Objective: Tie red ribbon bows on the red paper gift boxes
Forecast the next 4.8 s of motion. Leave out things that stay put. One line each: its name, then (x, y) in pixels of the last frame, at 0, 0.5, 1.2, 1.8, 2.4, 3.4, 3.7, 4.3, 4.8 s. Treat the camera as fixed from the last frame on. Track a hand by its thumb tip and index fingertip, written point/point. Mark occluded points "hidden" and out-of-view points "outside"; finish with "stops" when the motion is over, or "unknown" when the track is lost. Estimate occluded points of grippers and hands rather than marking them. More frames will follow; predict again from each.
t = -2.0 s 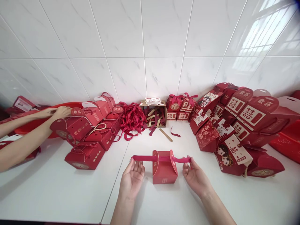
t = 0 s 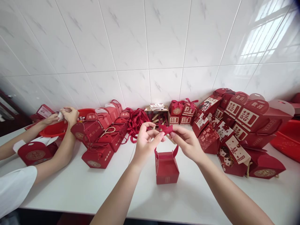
long red satin ribbon: (165, 131) (164, 142) (164, 161) (165, 160) (166, 162) (170, 159) (168, 160) (166, 161) (162, 158)
left hand: (164, 133)/(156, 128) (160, 136)/(159, 130) (133, 164)/(133, 154) (161, 161)/(158, 158) (163, 163)/(152, 166) (163, 159)/(165, 160) (167, 159)/(166, 162) (158, 161)/(155, 163) (161, 157)/(158, 170)
right hand: (171, 133)/(165, 132) (177, 142)/(167, 143) (205, 159)/(214, 168) (169, 160)/(178, 162) (174, 158)/(184, 165) (180, 163)/(180, 167) (170, 163)/(166, 162) (169, 159)/(168, 166) (166, 160)/(163, 161)

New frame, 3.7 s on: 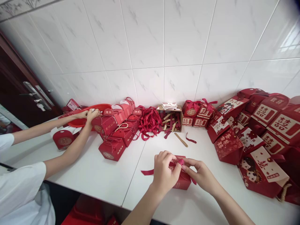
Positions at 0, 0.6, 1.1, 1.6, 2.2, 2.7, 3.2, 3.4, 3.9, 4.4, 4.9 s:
long red satin ribbon: (179, 162) (177, 163) (173, 160) (178, 157) (177, 159) (179, 160) (178, 159) (178, 159) (177, 168) (176, 165) (176, 173)
left hand: (179, 161)/(177, 164) (169, 162)/(165, 163) (172, 158)/(169, 171) (177, 148)/(180, 149) (173, 162)/(174, 163) (175, 161)/(175, 162) (173, 159)/(172, 158) (175, 165)/(177, 163) (172, 163)/(174, 165) (172, 162)/(175, 163) (170, 164)/(174, 166)
right hand: (181, 165)/(176, 163) (180, 162)/(178, 168) (177, 161)/(174, 163) (178, 160)/(181, 172) (180, 161)/(178, 160) (180, 163)/(177, 168) (180, 162)/(177, 169) (180, 164)/(175, 167) (190, 174)/(187, 166) (182, 164)/(173, 154) (180, 173)/(173, 174)

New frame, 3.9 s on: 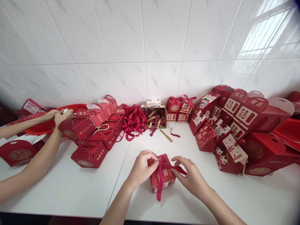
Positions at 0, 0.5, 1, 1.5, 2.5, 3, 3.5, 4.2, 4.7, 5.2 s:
left hand: (157, 161)/(159, 164) (156, 161)/(159, 161) (154, 163)/(159, 164) (151, 166)/(156, 166) (159, 169)/(157, 167) (164, 162)/(161, 166) (166, 163)/(163, 167) (166, 164)/(164, 164) (166, 167)/(157, 169) (166, 168)/(157, 169)
right hand: (174, 169)/(171, 162) (166, 161)/(157, 152) (164, 171)/(157, 173) (164, 173)/(161, 170) (166, 176)/(157, 175) (170, 167)/(162, 169) (171, 161)/(170, 162) (173, 163)/(171, 158) (174, 158)/(179, 158) (175, 160)/(182, 159)

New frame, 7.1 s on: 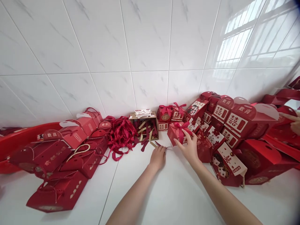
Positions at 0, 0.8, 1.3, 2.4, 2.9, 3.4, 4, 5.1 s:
red gift box with cord handles: (59, 192) (59, 192) (59, 192) hidden (128, 223) (134, 211) (138, 214) (140, 217)
long red satin ribbon: hidden hidden hidden hidden (152, 132) (170, 190) (164, 220) (158, 208)
left hand: (165, 153)/(168, 148) (152, 129)/(155, 129) (125, 156)/(126, 149) unknown
right hand: (177, 139)/(183, 130) (164, 145)/(162, 139) (164, 146)/(162, 142) (129, 152)/(131, 151) (165, 129)/(161, 129) (187, 166)/(183, 178) (141, 194)/(140, 210) (182, 184)/(186, 196)

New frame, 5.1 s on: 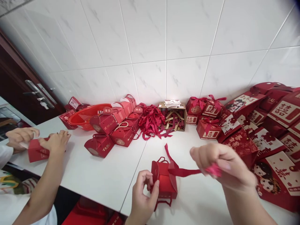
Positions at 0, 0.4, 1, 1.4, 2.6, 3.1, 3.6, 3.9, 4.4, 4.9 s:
red gift box with cord handles: (164, 180) (164, 180) (164, 181) (165, 179) (168, 180) (166, 180) (168, 180) (170, 178) stops
long red satin ribbon: (187, 172) (176, 183) (159, 166) (155, 173) (172, 170) (166, 173) (167, 174) (168, 172) stops
left hand: (155, 180)/(151, 179) (147, 178)/(144, 175) (149, 170)/(149, 179) (130, 178)/(131, 179) (158, 172)/(152, 181) (151, 173)/(146, 183) (146, 175)/(142, 181) (140, 174)/(130, 184) (144, 168)/(142, 168) (155, 177)/(156, 168)
right hand: (216, 161)/(217, 173) (155, 167)/(156, 173) (155, 168)/(155, 173) (177, 174)/(174, 166) (187, 167)/(189, 172) (193, 173)/(193, 178) (195, 175)/(195, 180) (200, 171)/(203, 177) (201, 172)/(207, 174) (183, 181)/(176, 177)

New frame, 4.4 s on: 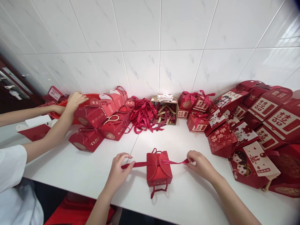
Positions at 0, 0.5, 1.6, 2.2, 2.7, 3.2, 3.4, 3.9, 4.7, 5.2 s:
red gift box with cord handles: (158, 169) (158, 169) (159, 171) (159, 180) (157, 180) (156, 178) (156, 177) (159, 169) stops
long red satin ribbon: (158, 162) (158, 162) (158, 160) (159, 160) (160, 138) (159, 148) (157, 146) (159, 162) (159, 164) (161, 163)
left hand: (134, 162)/(132, 161) (145, 169)/(146, 161) (120, 149)/(126, 144) (147, 130)/(153, 126) (161, 138)/(151, 112) (153, 143)/(156, 130) (152, 141)/(156, 130) (116, 166)/(116, 153) (148, 163)/(139, 169) (152, 162)/(149, 158)
right hand: (189, 162)/(193, 164) (171, 171)/(165, 168) (193, 144)/(189, 142) (175, 130)/(169, 133) (165, 137)/(156, 132) (171, 146)/(157, 150) (168, 149)/(154, 147) (204, 157)/(208, 166) (170, 160)/(175, 156) (180, 160)/(180, 170)

